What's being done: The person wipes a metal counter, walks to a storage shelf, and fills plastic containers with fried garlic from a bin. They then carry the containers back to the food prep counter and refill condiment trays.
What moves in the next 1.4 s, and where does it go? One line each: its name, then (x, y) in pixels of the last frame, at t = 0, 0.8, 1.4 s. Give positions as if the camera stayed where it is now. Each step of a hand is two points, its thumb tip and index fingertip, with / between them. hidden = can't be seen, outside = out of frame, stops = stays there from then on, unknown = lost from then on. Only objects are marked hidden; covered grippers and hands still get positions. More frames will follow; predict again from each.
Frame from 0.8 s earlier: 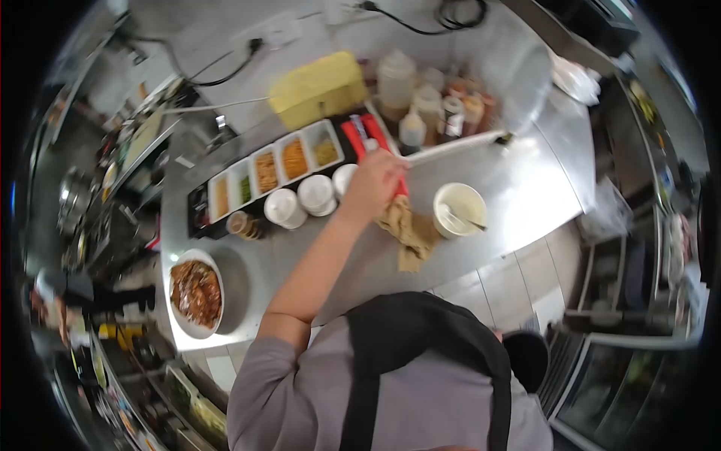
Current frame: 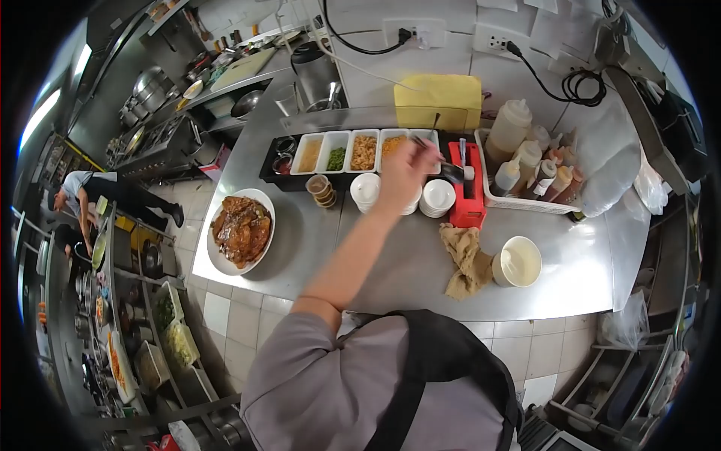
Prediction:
metal spoon: (440, 162) (416, 141) (403, 130)
left hand: (436, 148)/(435, 147) (421, 115)/(417, 106) (525, 252)/(529, 246)
right hand: (493, 366)/(490, 368) (484, 383)/(481, 383) (493, 364)/(491, 365)

